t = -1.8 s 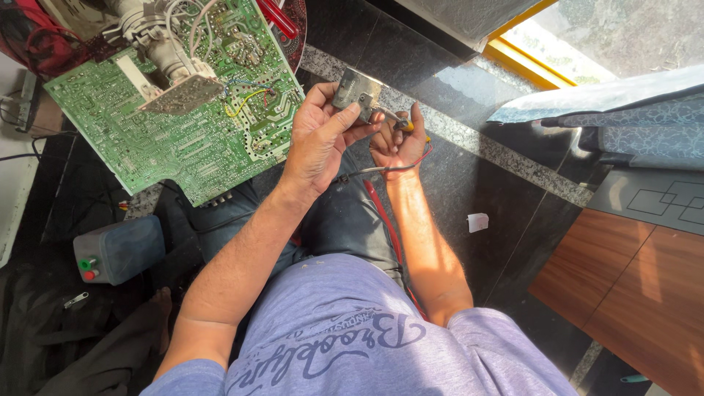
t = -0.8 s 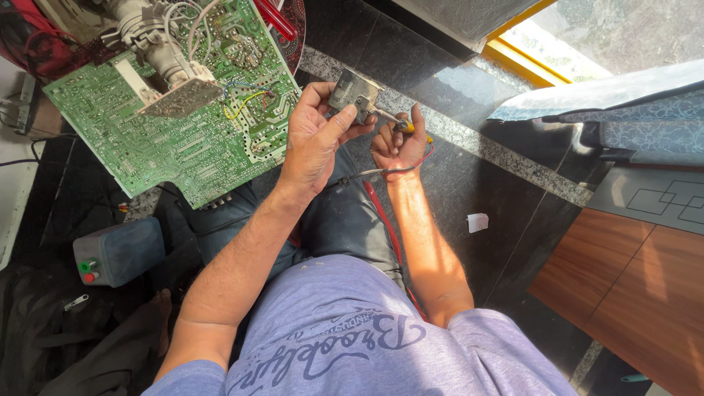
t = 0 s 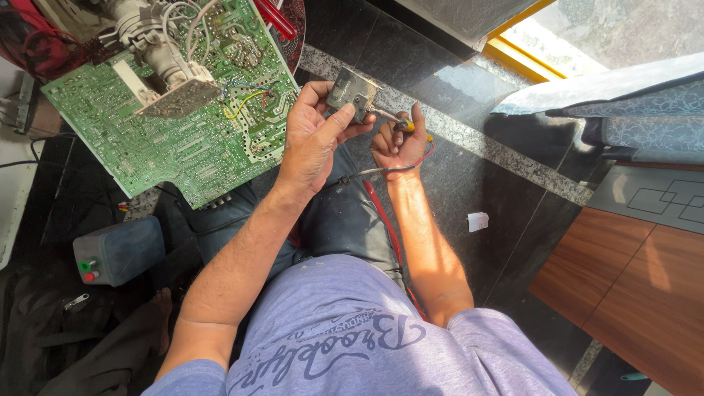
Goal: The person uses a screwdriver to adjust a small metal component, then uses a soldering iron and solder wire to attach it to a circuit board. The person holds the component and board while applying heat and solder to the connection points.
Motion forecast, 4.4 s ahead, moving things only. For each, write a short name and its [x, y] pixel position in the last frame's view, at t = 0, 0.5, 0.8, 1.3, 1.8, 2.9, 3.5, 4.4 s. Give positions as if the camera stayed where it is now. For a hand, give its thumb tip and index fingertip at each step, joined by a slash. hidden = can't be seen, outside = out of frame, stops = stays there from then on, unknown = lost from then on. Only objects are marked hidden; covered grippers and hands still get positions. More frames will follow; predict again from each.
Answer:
small metal tuner module: [352, 93] [352, 93] [353, 94] [355, 94] [353, 93] [327, 92] [339, 101] [337, 101]
yellow soldering iron: [409, 126] [410, 128] [411, 126] [411, 125] [411, 126] [472, 168] [446, 192] [442, 189]
left hand: [349, 108]/[344, 91] [350, 107]/[345, 90] [350, 108]/[346, 91] [352, 108]/[348, 89] [350, 105]/[346, 90] [333, 101]/[316, 84] [344, 118]/[336, 100] [343, 118]/[333, 102]
right hand: [421, 101]/[406, 117] [423, 100]/[408, 116] [422, 100]/[407, 115] [423, 100]/[409, 115] [423, 101]/[408, 118] [501, 162]/[475, 159] [446, 187]/[446, 178] [442, 184]/[441, 177]

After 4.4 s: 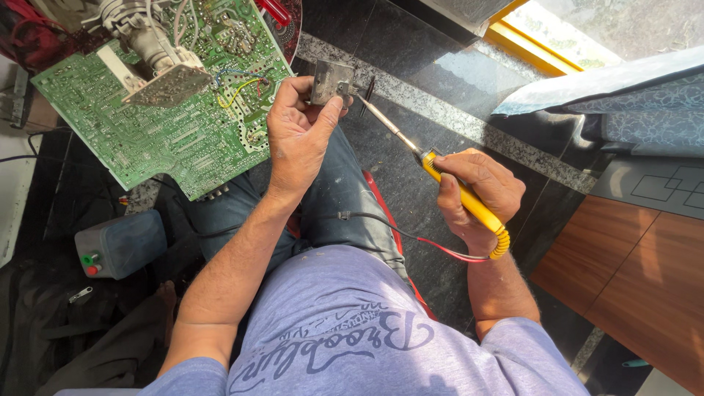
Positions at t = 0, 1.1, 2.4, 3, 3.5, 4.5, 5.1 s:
small metal tuner module: [332, 84] [332, 92] [335, 102] [352, 138] [360, 164] [353, 147] [355, 144]
yellow soldering iron: [442, 174] [436, 176] [450, 128] [394, 133] [434, 143] [443, 163] [435, 161]
left hand: [338, 101]/[327, 85] [338, 106]/[324, 94] [342, 118]/[326, 85] [366, 150]/[351, 113] [362, 160]/[356, 131] [368, 158]/[364, 134] [371, 156]/[367, 134]
right hand: [442, 168]/[441, 160] [441, 170]/[437, 163] [450, 128]/[444, 105] [378, 136]/[376, 133] [424, 134]/[419, 121] [460, 146]/[441, 154] [449, 142]/[432, 151]

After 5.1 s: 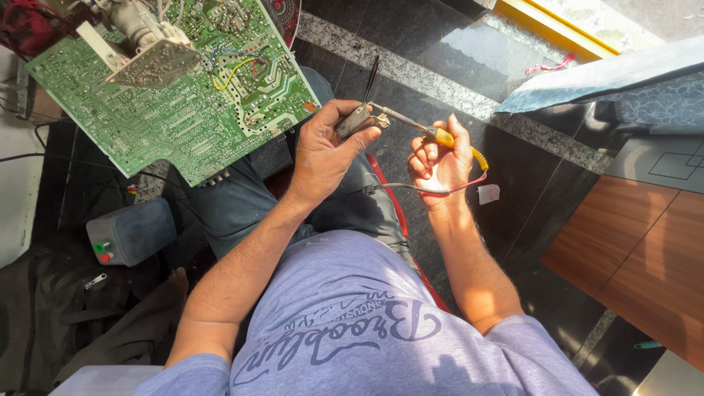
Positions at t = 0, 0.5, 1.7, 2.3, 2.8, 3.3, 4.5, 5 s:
small metal tuner module: [357, 121] [359, 120] [360, 114] [363, 114] [363, 114] [363, 114] [352, 115] [298, 133]
yellow soldering iron: [442, 137] [439, 138] [454, 189] [453, 186] [453, 186] [453, 185] [453, 193] [424, 59]
left hand: [374, 133]/[370, 110] [376, 134]/[371, 110] [370, 120]/[367, 99] [373, 121]/[373, 102] [375, 122]/[374, 103] [375, 122]/[373, 103] [339, 97]/[360, 95] [277, 105]/[302, 112]
right hand: [456, 117]/[439, 127] [451, 119]/[436, 128] [449, 185]/[453, 168] [447, 182]/[449, 167] [448, 183]/[450, 167] [447, 182]/[449, 166] [450, 189]/[452, 175] [412, 51]/[421, 21]

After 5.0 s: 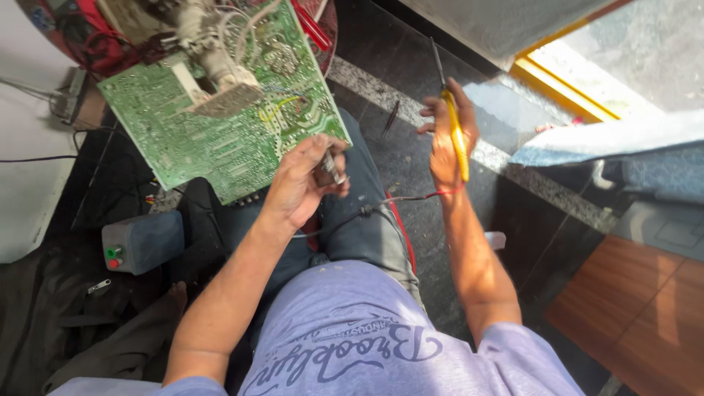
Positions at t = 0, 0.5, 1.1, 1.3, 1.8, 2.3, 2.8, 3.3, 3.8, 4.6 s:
small metal tuner module: [331, 167] [264, 195] [261, 181] [266, 181] [272, 184] [268, 181] [289, 190] [275, 195] [153, 190] [186, 209]
yellow soldering iron: [452, 112] outside outside outside outside outside [350, 160] [308, 180] [368, 122] [380, 161]
white solder wire spool: hidden outside outside outside outside [306, 56] [327, 138] [306, 136] [141, 142] [173, 158]
large green circuit board: [225, 110] [225, 110] [225, 110] [225, 110] [225, 110] [225, 110] [225, 110] [225, 110] [222, 114] [243, 145]
left hand: [317, 140]/[337, 149] [263, 148]/[269, 175] [265, 143]/[270, 161] [271, 143]/[278, 162] [276, 148]/[283, 167] [270, 143]/[282, 150] [306, 148]/[303, 135] [272, 142]/[288, 149] [122, 148]/[134, 148] [167, 166]/[169, 173]
right hand: [441, 105]/[452, 79] outside outside outside outside outside [332, 149]/[336, 149] [286, 172]/[289, 171] [342, 107]/[358, 101] [360, 154]/[370, 147]

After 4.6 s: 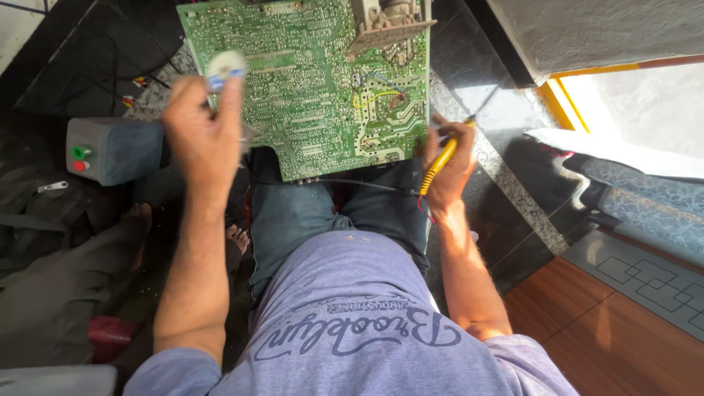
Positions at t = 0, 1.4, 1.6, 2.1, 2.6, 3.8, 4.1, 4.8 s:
small metal tuner module: [243, 139] [309, 90] [309, 87] [315, 89] hidden [302, 88] [301, 90] hidden
yellow soldering iron: [453, 145] [408, 128] [399, 127] [398, 118] [386, 117] [378, 103] [375, 106] [427, 129]
white solder wire spool: [225, 69] [300, 42] [301, 41] [307, 40] [315, 42] [308, 44] [308, 46] [339, 54]
left hand: [237, 81]/[233, 89] [310, 35]/[291, 28] [312, 34]/[302, 17] [318, 30]/[306, 29] [322, 36]/[309, 36] [315, 37]/[304, 32] [316, 41]/[305, 35] [342, 46]/[334, 44]
right hand: [433, 131]/[448, 128] [405, 131]/[414, 100] [396, 129]/[404, 98] [395, 121]/[401, 91] [384, 119]/[386, 89] [371, 100]/[375, 75] [371, 108]/[374, 83] [424, 127]/[428, 101]

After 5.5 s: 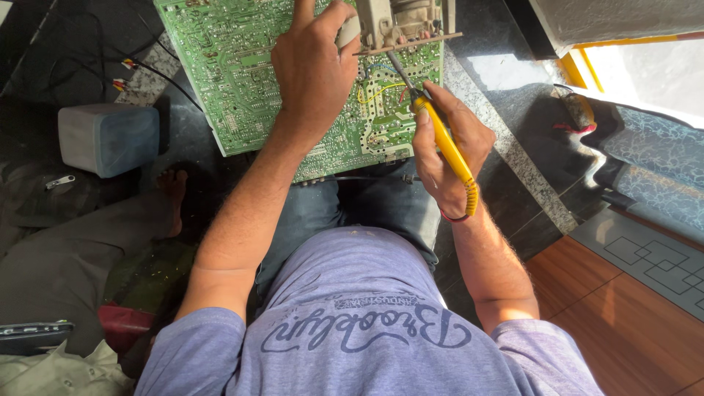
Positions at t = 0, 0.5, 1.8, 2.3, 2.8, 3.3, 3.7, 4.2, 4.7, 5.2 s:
small metal tuner module: hidden hidden hidden hidden hidden hidden hidden hidden [345, 147] [352, 175]
yellow soldering iron: [428, 114] [428, 109] [432, 112] [435, 158] [421, 147] [415, 121] [417, 122] [410, 121] [458, 128] [433, 104]
white solder wire spool: [349, 31] [349, 33] [348, 30] [327, 67] [335, 62] [334, 51] [335, 51] [335, 51] [343, 88] [364, 117]
left hand: [358, 34]/[348, 19] [360, 34]/[352, 24] [358, 25]/[349, 21] [331, 72]/[321, 56] [342, 62]/[332, 57] [342, 47]/[335, 45] [343, 48]/[335, 47] [343, 48]/[336, 49] [360, 93]/[357, 86] [382, 121]/[374, 114]
right hand: [425, 111]/[431, 83] [423, 105]/[430, 79] [426, 105]/[433, 80] [432, 153]/[437, 127] [419, 142]/[424, 117] [414, 120]/[419, 93] [414, 121]/[419, 94] [408, 118]/[412, 91] [441, 134]/[462, 104] [404, 97]/[410, 96]

